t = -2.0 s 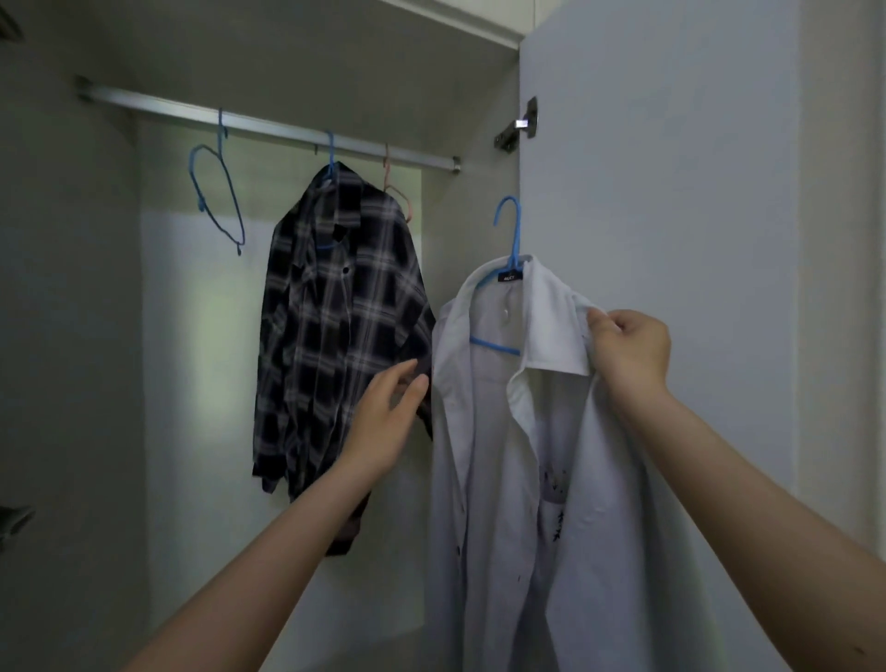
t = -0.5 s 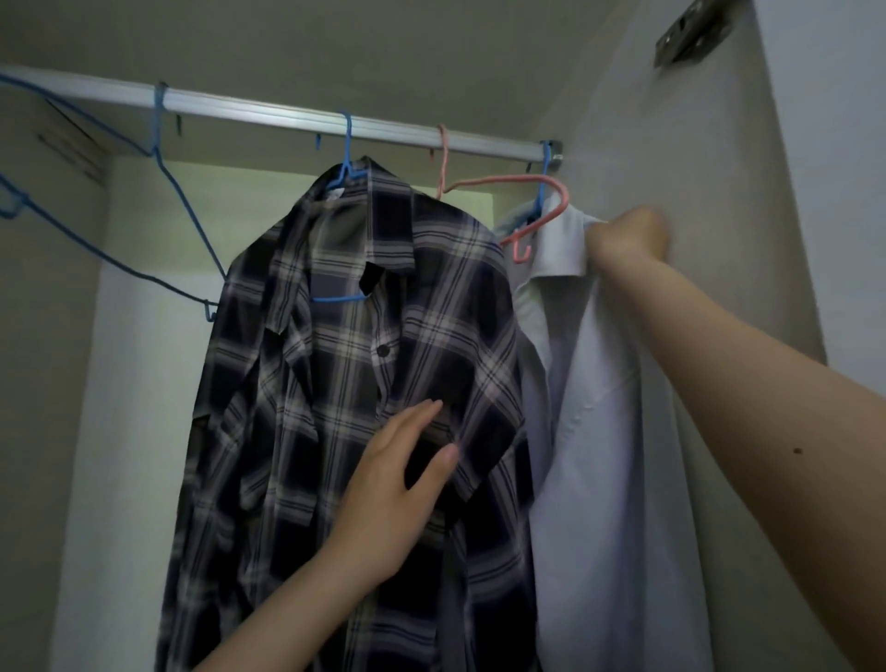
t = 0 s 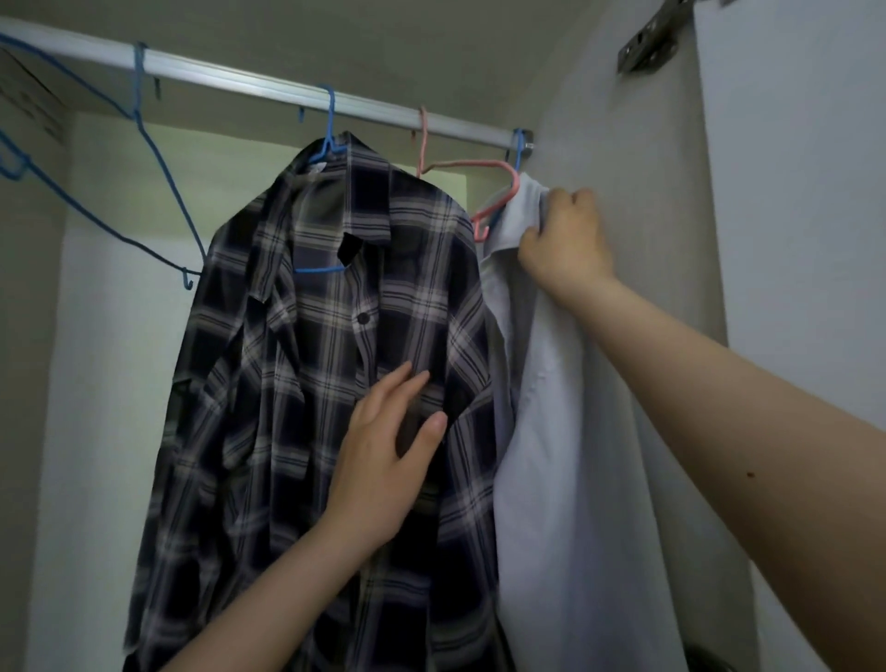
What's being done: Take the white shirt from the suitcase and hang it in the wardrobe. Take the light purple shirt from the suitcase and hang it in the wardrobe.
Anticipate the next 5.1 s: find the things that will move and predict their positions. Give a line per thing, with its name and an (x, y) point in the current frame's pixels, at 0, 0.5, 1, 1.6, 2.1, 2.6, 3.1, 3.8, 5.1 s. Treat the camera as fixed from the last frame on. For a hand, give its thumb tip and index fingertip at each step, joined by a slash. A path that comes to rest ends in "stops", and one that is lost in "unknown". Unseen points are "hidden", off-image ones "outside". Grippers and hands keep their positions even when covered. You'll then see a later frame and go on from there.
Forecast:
white shirt on blue hanger: (570, 436) (669, 481) stops
left hand: (444, 413)/(433, 366) (422, 464)/(402, 402) unknown
right hand: (540, 227)/(552, 206) (521, 188)/(502, 141) (272, 256)/(242, 176) unknown

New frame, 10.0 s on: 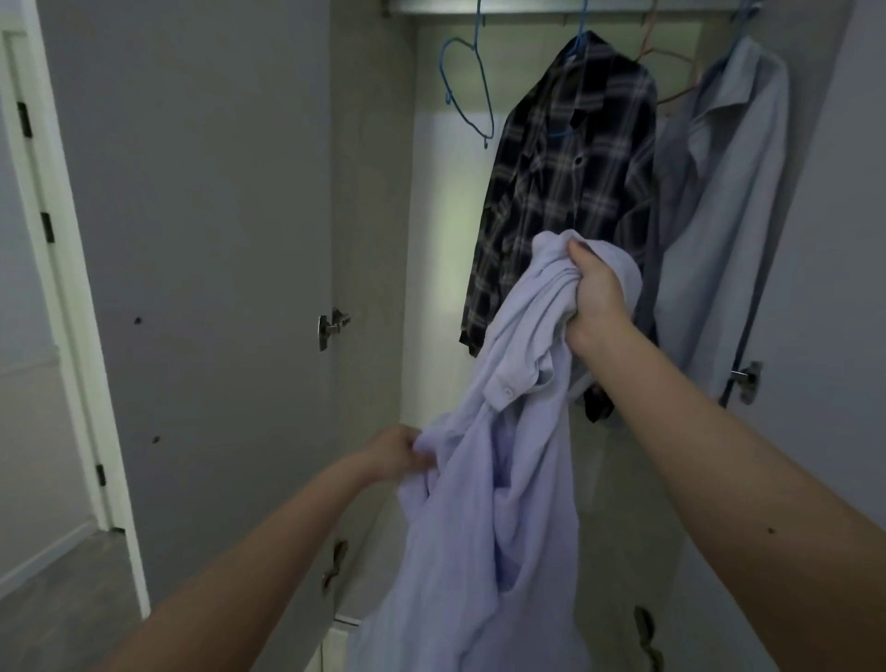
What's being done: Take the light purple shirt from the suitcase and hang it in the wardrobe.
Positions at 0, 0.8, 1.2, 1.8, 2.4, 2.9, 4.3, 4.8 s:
light purple shirt: (501, 471) (449, 465) (464, 466) (451, 501) (423, 427) (449, 413) (538, 245) (518, 268)
left hand: (436, 459)/(428, 465) (480, 264)/(485, 269) (434, 254)/(432, 278) (395, 258)/(388, 266) (354, 268)/(362, 270) (427, 318)/(402, 342) (549, 155)/(539, 181) (524, 178)/(520, 200)
right hand: (568, 241)/(539, 265) (486, 340)/(490, 335) (539, 310)/(528, 332) (494, 383)/(504, 410) (479, 313)/(480, 328) (527, 262)/(525, 262) (680, 66)/(668, 74) (673, 74)/(663, 86)

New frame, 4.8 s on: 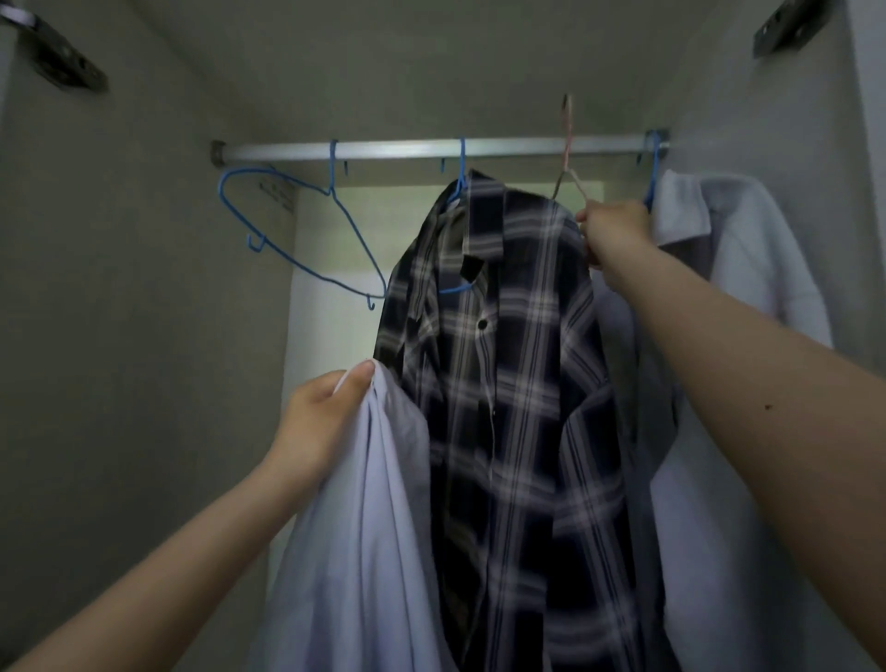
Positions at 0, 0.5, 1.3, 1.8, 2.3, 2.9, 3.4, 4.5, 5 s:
light purple shirt: (363, 540) outside hidden hidden hidden hidden hidden hidden hidden
pink hanger: (570, 197) (579, 323) hidden hidden hidden hidden hidden hidden hidden
left hand: (369, 359)/(368, 396) (266, 486)/(262, 544) unknown
right hand: (587, 207)/(576, 222) (581, 310)/(583, 323) unknown

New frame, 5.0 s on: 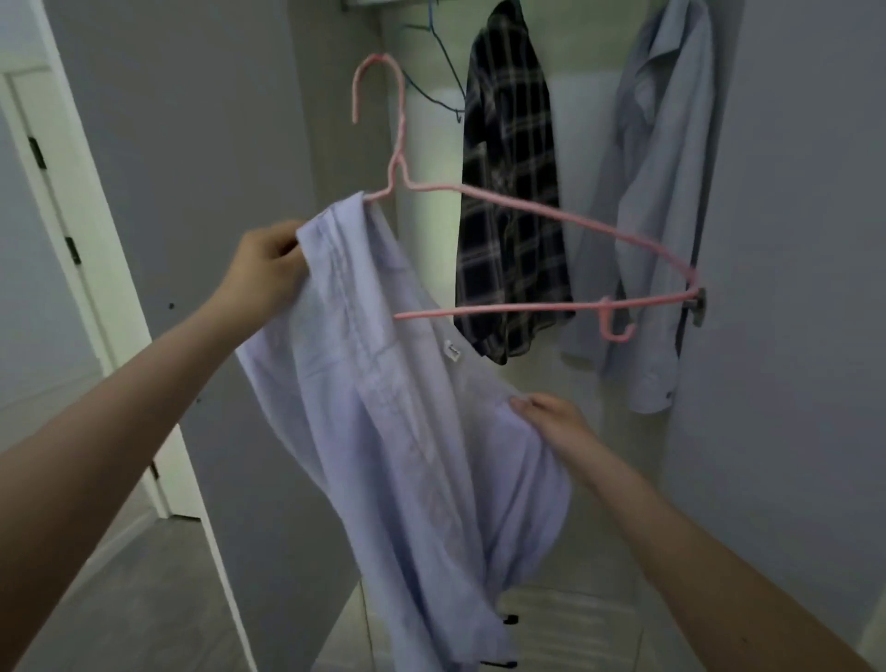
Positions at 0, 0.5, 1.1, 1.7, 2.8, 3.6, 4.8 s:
light purple shirt: (408, 443) (427, 480) (498, 465) (473, 463) (503, 435) (675, 388) hidden
pink hanger: (422, 242) (426, 357) (455, 315) (462, 316) (509, 290) (638, 214) hidden
left hand: (314, 241)/(322, 258) (338, 325)/(344, 328) (388, 325)/(394, 330) (396, 324)/(399, 302) (387, 293)/(380, 322) (540, 279)/(533, 259) (518, 135)/(508, 107)
right hand: (509, 401)/(511, 419) (553, 328)/(556, 337) (551, 318)/(550, 292) (565, 314)/(554, 320) (639, 298)/(648, 312) (751, 204)/(749, 224) unknown

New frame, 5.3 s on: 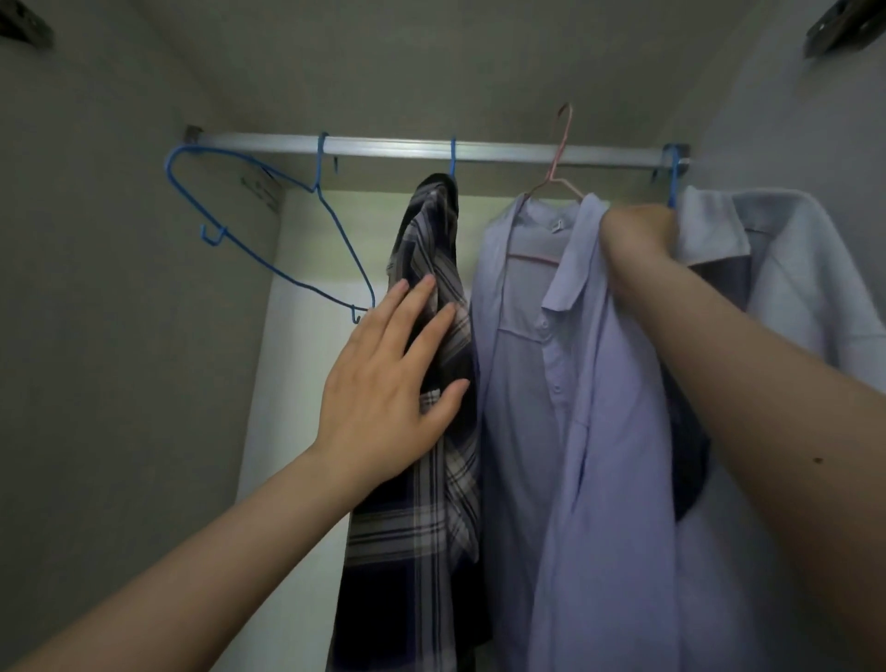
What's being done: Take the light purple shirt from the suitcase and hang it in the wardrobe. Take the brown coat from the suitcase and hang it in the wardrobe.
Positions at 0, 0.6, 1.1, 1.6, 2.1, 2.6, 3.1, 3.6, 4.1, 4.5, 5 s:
light purple shirt: hidden (562, 480) outside hidden hidden hidden hidden hidden hidden hidden hidden
pink hanger: hidden (522, 232) (463, 147) hidden hidden hidden hidden hidden hidden hidden hidden
black plaid shirt on hanger: (418, 443) (394, 468) outside outside hidden hidden hidden hidden hidden hidden hidden
left hand: (457, 375)/(441, 304) (432, 396)/(417, 316) (157, 471)/(172, 338) unknown

